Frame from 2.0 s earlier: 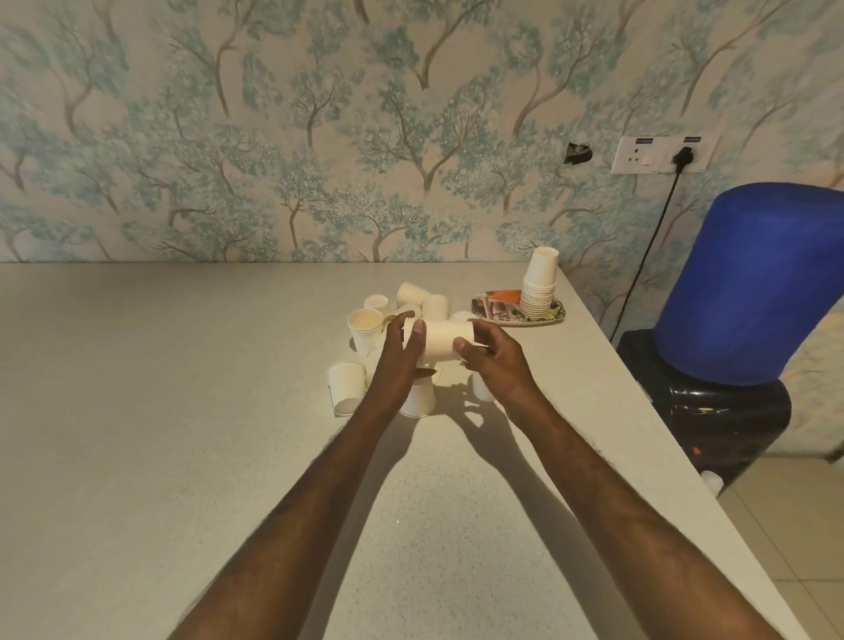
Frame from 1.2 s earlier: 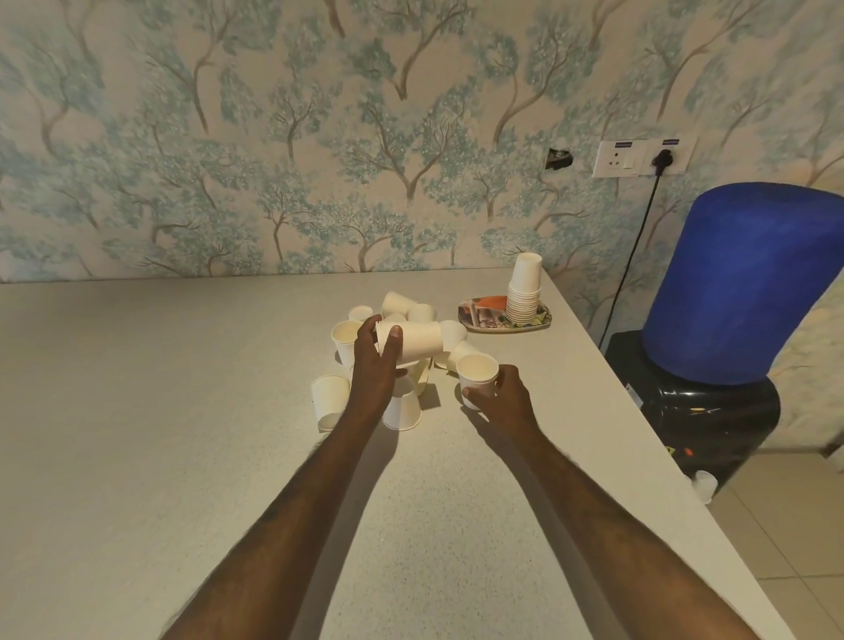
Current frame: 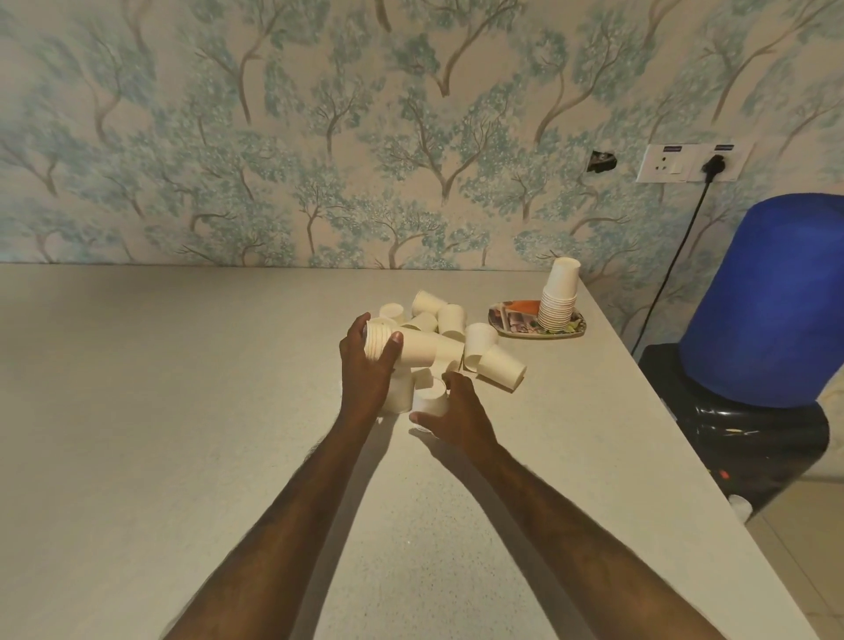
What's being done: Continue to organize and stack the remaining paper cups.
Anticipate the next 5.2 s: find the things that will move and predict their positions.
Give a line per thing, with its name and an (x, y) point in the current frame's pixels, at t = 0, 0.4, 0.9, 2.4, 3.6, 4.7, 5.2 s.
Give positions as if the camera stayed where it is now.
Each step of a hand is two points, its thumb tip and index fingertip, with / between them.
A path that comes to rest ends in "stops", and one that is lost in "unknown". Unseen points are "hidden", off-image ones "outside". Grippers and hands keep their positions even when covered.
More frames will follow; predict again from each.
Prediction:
stack of white paper cups: (401, 344) (394, 345) (399, 345) (346, 338) (397, 329) (418, 306) (426, 311)
white paper cup: (430, 400) (445, 397) (460, 386) hidden hidden hidden hidden
white paper cup: hidden hidden hidden (455, 375) (446, 372) (477, 309) (451, 310)
left hand: (396, 336)/(367, 317) (391, 336)/(361, 318) (393, 337)/(365, 319) (347, 333)/(309, 314) (393, 322)/(357, 308) (415, 300)/(384, 284) (431, 308)/(393, 290)
right hand: (409, 411)/(441, 375) (430, 399)/(457, 370) (461, 381)/(483, 368) (393, 383)/(416, 356) (439, 380)/(458, 353) (476, 304)/(483, 308) (443, 309)/(452, 312)

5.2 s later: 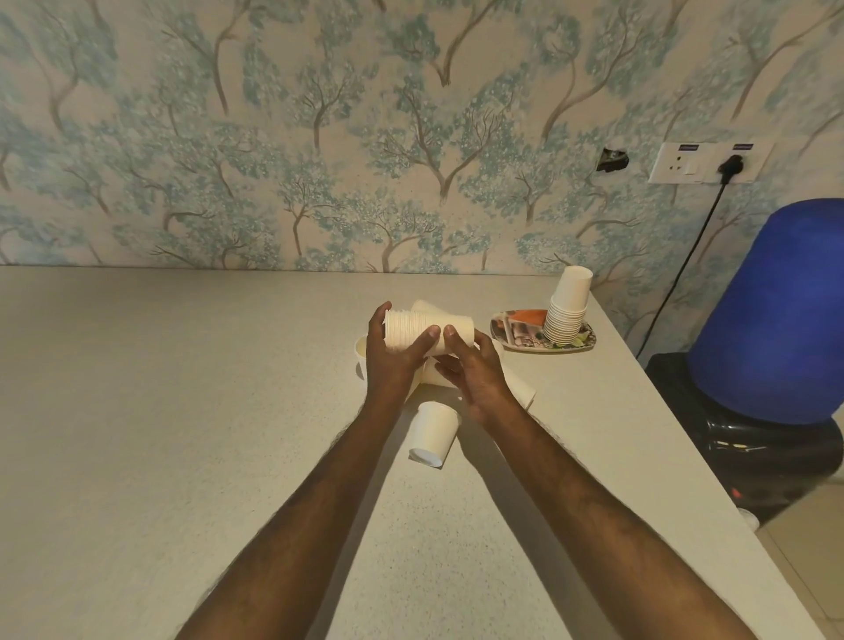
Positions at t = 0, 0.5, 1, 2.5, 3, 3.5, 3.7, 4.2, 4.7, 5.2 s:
stack of white paper cups: (427, 331) (404, 321) (412, 323) (451, 315) (466, 324) (478, 322) (453, 317) (438, 315) (456, 317) (453, 322)
white paper cup: (433, 434) (420, 429) (457, 358) hidden hidden hidden hidden hidden hidden hidden
white paper cup: (518, 389) (518, 389) (518, 389) (512, 382) (532, 339) (512, 325) hidden hidden hidden hidden
white paper cup: (488, 363) (488, 363) (488, 363) (488, 363) (488, 363) (488, 363) (488, 363) (505, 352) (528, 325) (488, 321)
left hand: (434, 329)/(390, 306) (408, 320)/(361, 301) (416, 321)/(373, 299) (456, 311)/(410, 290) (472, 323)/(435, 297) (480, 322)/(442, 295) (458, 315)/(413, 294) (444, 313)/(397, 294) (459, 314)/(416, 292) (452, 320)/(414, 297)
right hand: (447, 330)/(456, 331) (406, 421)/(454, 416) (442, 368)/(477, 337) (504, 409)/(522, 373) (518, 366)/(525, 323) (506, 343)/(523, 317) (507, 347)/(522, 352) (493, 367)/(521, 365) (542, 330)/(543, 313) (496, 319)/(496, 309)

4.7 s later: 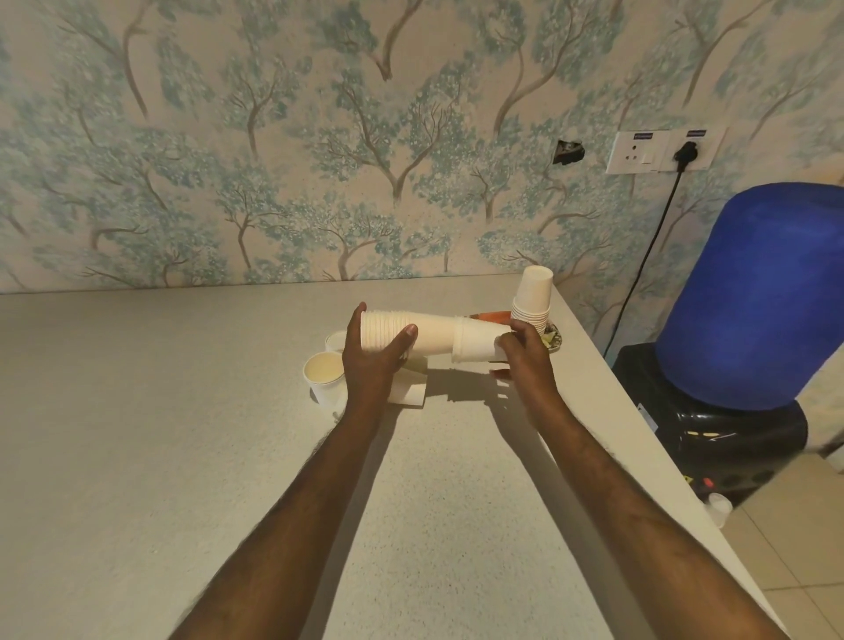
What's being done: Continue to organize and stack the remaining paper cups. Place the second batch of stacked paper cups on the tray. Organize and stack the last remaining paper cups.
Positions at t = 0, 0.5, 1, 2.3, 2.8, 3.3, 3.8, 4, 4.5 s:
stack of white paper cups: (407, 333) (405, 338) (343, 335) (478, 312) (500, 314) (486, 304) stops
white paper cup: (480, 340) (438, 339) hidden hidden hidden hidden hidden hidden hidden
left hand: (410, 330)/(364, 307) (402, 337)/(361, 314) (339, 333)/(293, 318) (437, 323)/(450, 323) (459, 343)/(471, 345) (485, 388)/(465, 363) (487, 389)/(465, 362) (486, 387)/(465, 362) (481, 379)/(461, 356)
right hand: (500, 341)/(500, 322) (450, 332)/(451, 320) (400, 420)/(415, 376) (485, 324)/(528, 295) (468, 342)/(506, 320) (465, 329)/(498, 303) (471, 333)/(506, 304) (473, 335)/(507, 305) (480, 333)/(505, 312)

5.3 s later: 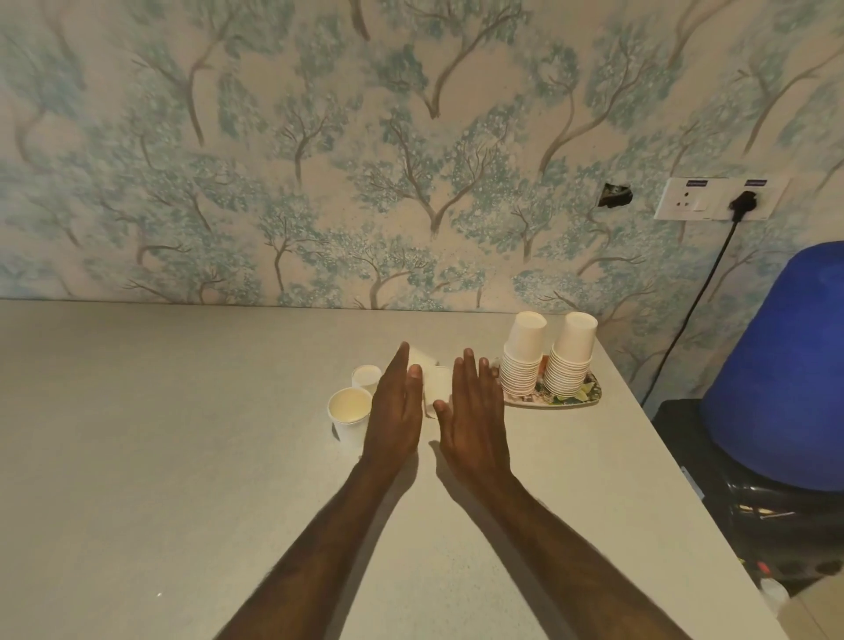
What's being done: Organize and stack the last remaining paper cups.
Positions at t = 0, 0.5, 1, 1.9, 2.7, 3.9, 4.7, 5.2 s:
white paper cup: (385, 443) (385, 443) (385, 438) (360, 409) (328, 399) (330, 394) (326, 387) (338, 398)
white paper cup: (402, 398) (402, 398) (402, 398) (402, 398) (402, 398) (402, 398) (391, 414) (388, 425)
left hand: (415, 372)/(407, 345) (356, 410)/(341, 378) (370, 420)/(344, 385) (339, 384)/(343, 386) (302, 390)/(299, 378) (339, 394)/(325, 376) (317, 386)/(295, 372) (323, 397)/(307, 383)
right hand: (438, 399)/(458, 362) (359, 452)/(386, 402) (366, 467)/(401, 415) (355, 445)/(366, 382) (342, 448)/(375, 381) (332, 426)/(355, 385) (402, 415)/(394, 390) (391, 444)/(397, 407)

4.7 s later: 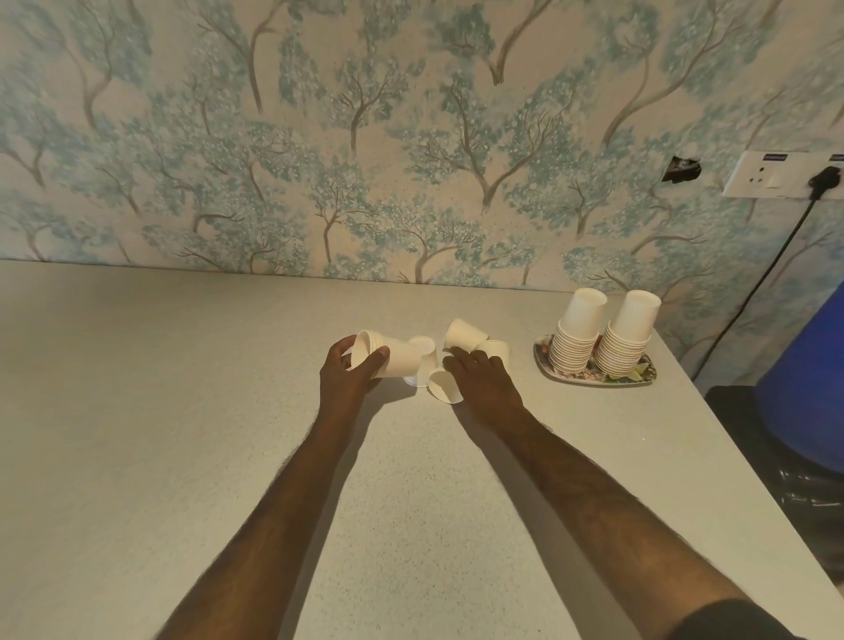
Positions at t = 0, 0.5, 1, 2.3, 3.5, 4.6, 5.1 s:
white paper cup: (382, 355) (395, 367) (416, 371) (403, 350) (357, 343) (390, 346) (383, 349)
white paper cup: (422, 355) (422, 355) (422, 355) (422, 355) (415, 353) (411, 341) hidden
left hand: (381, 352)/(357, 339) (386, 363)/(368, 350) (427, 362)/(408, 354) (401, 343)/(377, 333) (353, 336)/(326, 328) (383, 335)/(361, 329) (379, 342)/(352, 333)
right hand: (458, 385)/(450, 360) (449, 412)/(454, 377) (428, 403)/(437, 355) (508, 365)/(521, 343) (404, 370)/(433, 330) (413, 349)/(428, 329) (456, 358)/(480, 332)

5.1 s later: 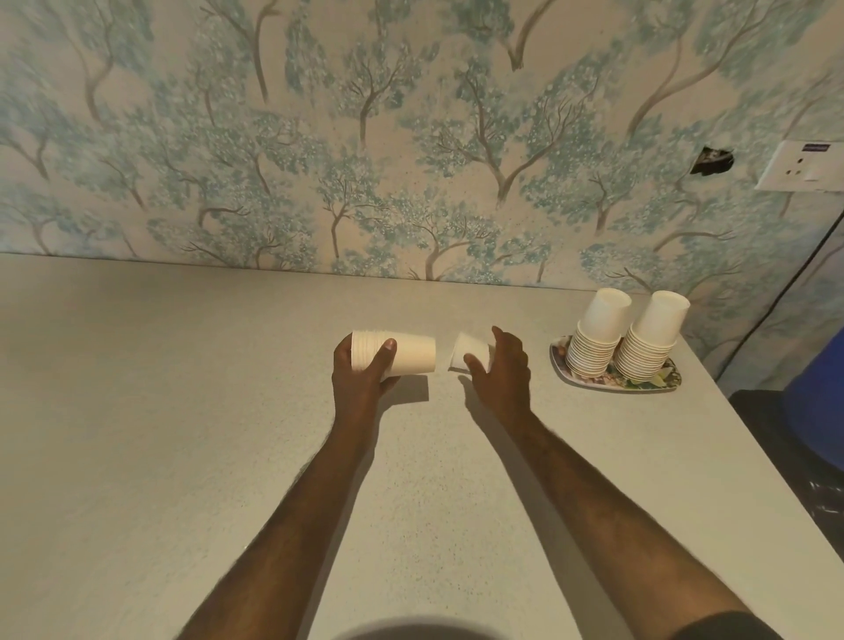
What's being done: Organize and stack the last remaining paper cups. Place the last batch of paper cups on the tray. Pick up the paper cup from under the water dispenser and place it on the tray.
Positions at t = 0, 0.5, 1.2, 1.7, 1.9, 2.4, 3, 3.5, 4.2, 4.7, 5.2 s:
white paper cup: (393, 352) (386, 352) (498, 352) (576, 349) (608, 347) (716, 287) (687, 280) (675, 294) stops
white paper cup: (471, 352) (470, 351) (535, 360) hidden hidden hidden hidden hidden hidden hidden hidden
left hand: (390, 346)/(360, 335) (383, 345)/(354, 336) (490, 338)/(463, 328) (561, 340)/(548, 345) (560, 338)/(577, 350) (587, 430)/(550, 397) (588, 432)/(550, 394) (586, 433)/(551, 394) (604, 420)/(584, 388) (796, 459)/(757, 417) outside/(841, 424)
right hand: (469, 362)/(495, 334) (473, 371)/(485, 341) (525, 378)/(529, 338) (572, 369)/(615, 332) (569, 371)/(631, 341) (673, 305)/(740, 282) (653, 310)/(705, 271) (642, 325)/(687, 293) (709, 404)/(734, 372) outside outside

